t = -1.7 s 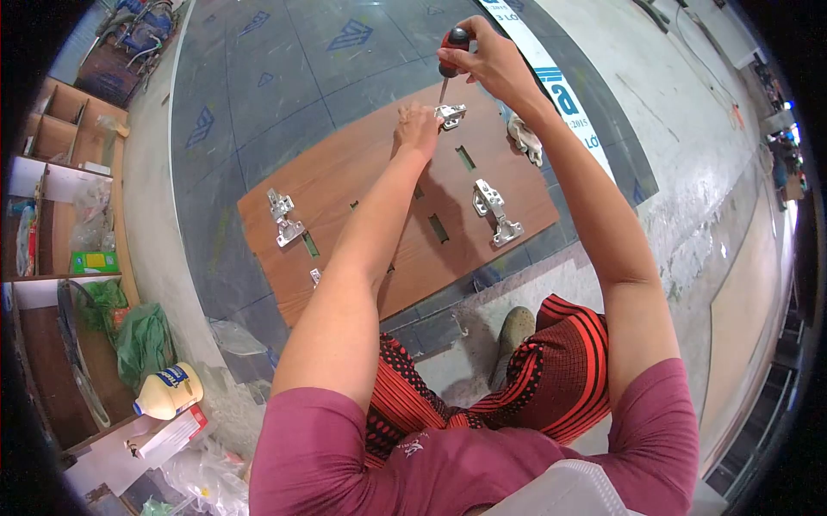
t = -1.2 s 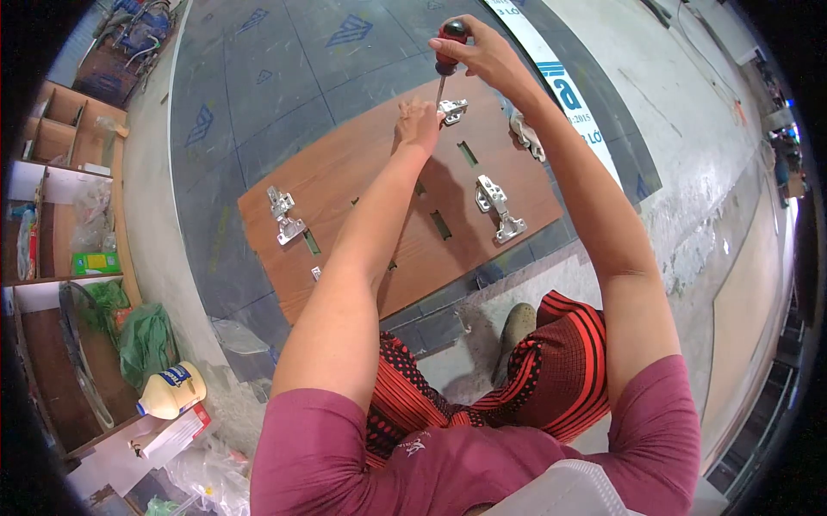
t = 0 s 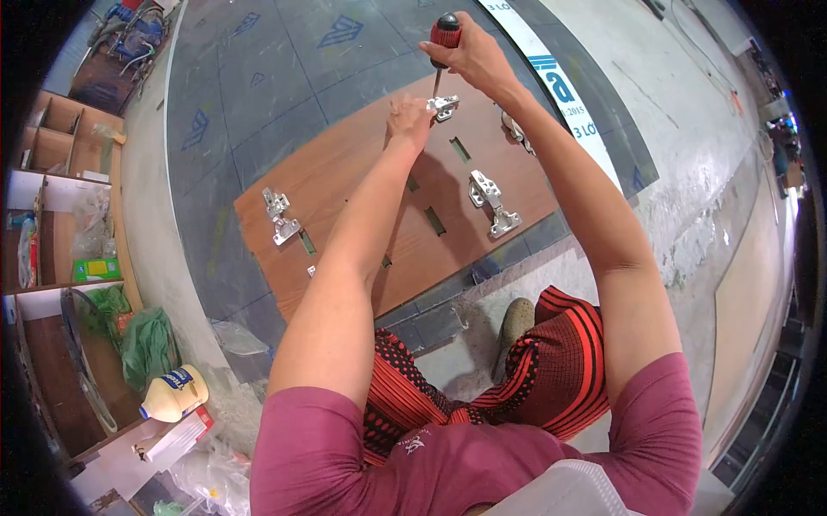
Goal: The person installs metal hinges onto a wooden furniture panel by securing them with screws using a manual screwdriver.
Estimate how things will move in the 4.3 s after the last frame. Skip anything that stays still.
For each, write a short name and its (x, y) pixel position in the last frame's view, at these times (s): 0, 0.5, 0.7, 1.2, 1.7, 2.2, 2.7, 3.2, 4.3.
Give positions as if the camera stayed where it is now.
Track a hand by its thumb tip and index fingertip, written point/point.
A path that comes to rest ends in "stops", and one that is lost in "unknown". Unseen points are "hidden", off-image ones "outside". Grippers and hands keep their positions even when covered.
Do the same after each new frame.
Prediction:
red and black screwdriver: (442, 49) (439, 55) (433, 58) (354, 21) (229, 160) (232, 178) (237, 180) (234, 176) (225, 182)
left hand: (433, 113)/(424, 110) (431, 111)/(421, 112) (428, 115)/(421, 120) (355, 117)/(345, 104) (280, 225)/(245, 193) (285, 222)/(271, 199) stops
right hand: (419, 48)/(449, 34) (419, 58)/(430, 47) (416, 59)/(430, 51) (333, 18)/(338, 7) (220, 164)/(229, 149) (226, 191)/(231, 169) (225, 197)/(233, 170) (218, 197)/(230, 157) (219, 188)/(218, 162)

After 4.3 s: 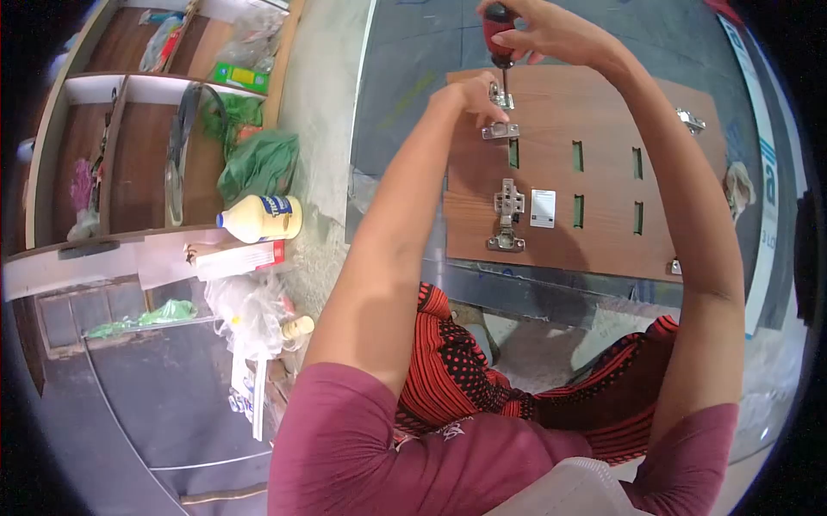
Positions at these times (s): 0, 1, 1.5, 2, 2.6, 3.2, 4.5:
red and black screwdriver: (500, 44) (499, 41) (492, 41) (461, 50) (462, 51) (467, 53) (459, 49)
right hand: (495, 44)/(497, 23) (490, 21)/(501, 0) (483, 37)/(495, 16) (440, 49)/(451, 19) (442, 47)/(451, 22) (440, 45)/(454, 28) (440, 51)/(457, 35)

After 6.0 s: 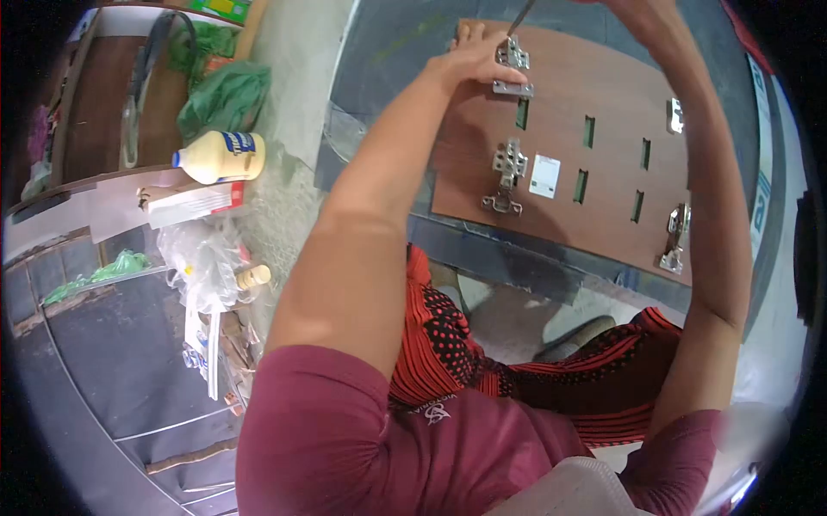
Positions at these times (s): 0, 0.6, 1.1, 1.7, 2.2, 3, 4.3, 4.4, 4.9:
red and black screwdriver: (523, 13) (592, 172) (558, 166) (555, 175) (553, 152) (551, 132) (525, 138) (524, 138) (530, 152)
left hand: (520, 86)/(506, 33) (498, 197)/(503, 133) (507, 194)/(512, 133) stops
right hand: outside (584, 204)/(607, 154) (537, 199)/(570, 154) (533, 212)/(566, 167) (529, 202)/(554, 136) (553, 181)/(565, 112) (515, 188)/(528, 128) (518, 193)/(528, 129) (528, 226)/(528, 136)

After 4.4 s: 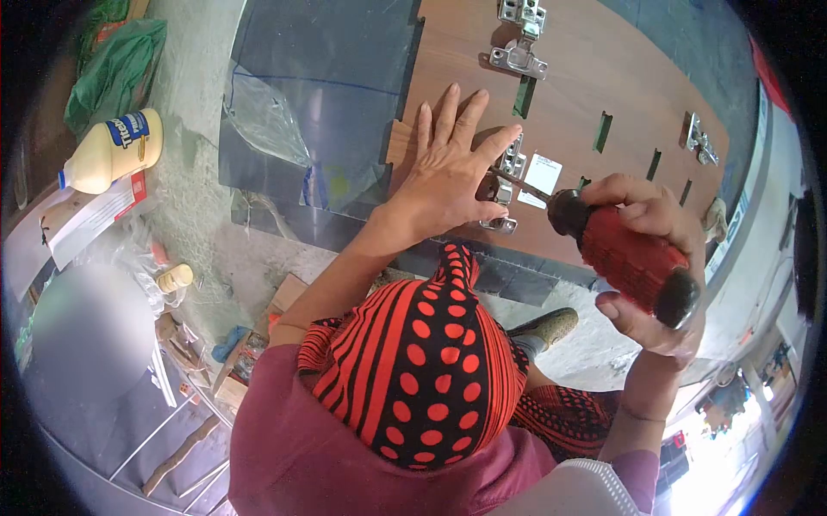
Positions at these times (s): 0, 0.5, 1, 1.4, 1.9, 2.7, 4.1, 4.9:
red and black screwdriver: (605, 235) (598, 248) (614, 229) (616, 223) (613, 218) (731, 248) (733, 325) (738, 319)
right hand: (573, 328)/(620, 228) (566, 356)/(614, 237) (586, 307)/(649, 205) (593, 291)/(657, 203) (593, 310)/(648, 190) (764, 308)/(777, 218) (729, 329)/(748, 314) (737, 324)/(749, 305)

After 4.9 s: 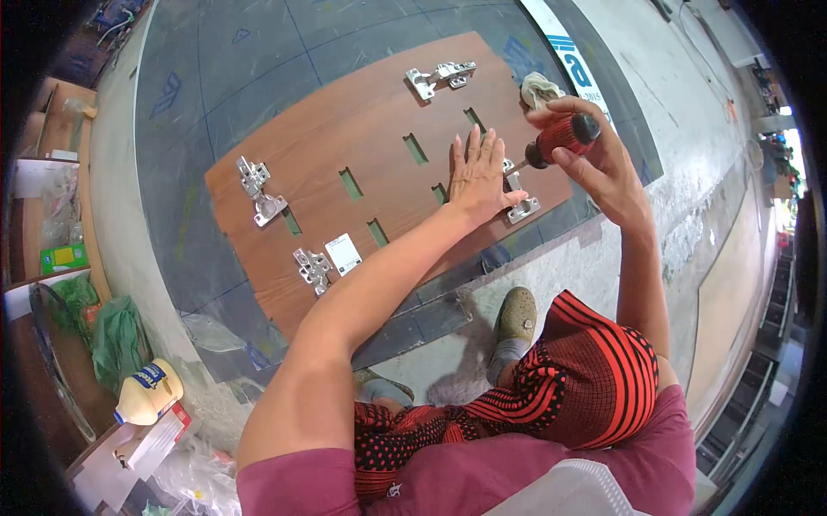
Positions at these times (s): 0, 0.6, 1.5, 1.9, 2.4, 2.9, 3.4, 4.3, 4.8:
red and black screwdriver: (553, 143) (557, 139) (596, 124) (585, 125) (578, 126) (575, 122) (575, 128) (572, 126) (578, 128)
right hand: (548, 150)/(554, 114) (547, 139)/(549, 100) (583, 105)/(579, 102) (572, 109)/(572, 106) (569, 107)/(572, 101) (578, 110)/(573, 88) (557, 120)/(569, 97) (607, 105)/(567, 90) (594, 106)/(577, 97)

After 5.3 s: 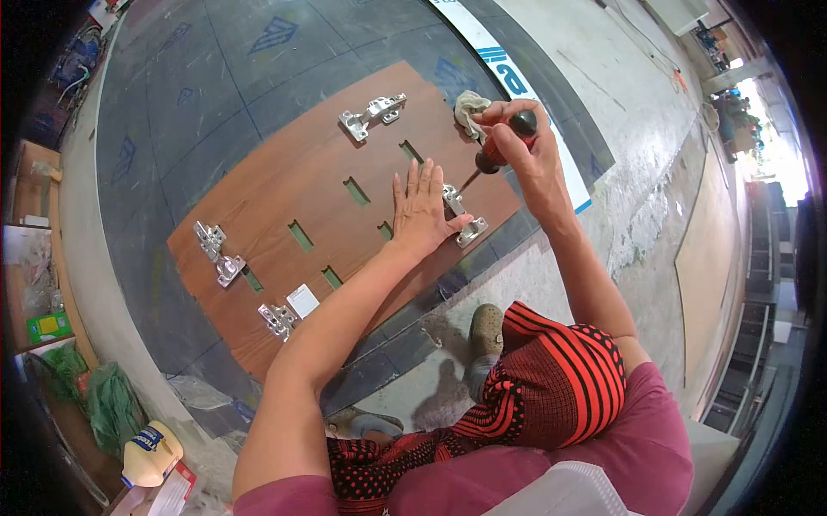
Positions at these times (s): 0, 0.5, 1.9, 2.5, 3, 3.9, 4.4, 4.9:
red and black screwdriver: (500, 147) (499, 148) (504, 139) (505, 144) (514, 138) (476, 153) (482, 154) (484, 150)
right hand: (495, 123)/(497, 107) (485, 138)/(493, 113) (497, 128)/(508, 101) (487, 132)/(510, 107) (516, 120)/(519, 95) (476, 148)/(477, 110) (468, 149)/(478, 121) (472, 141)/(493, 112)

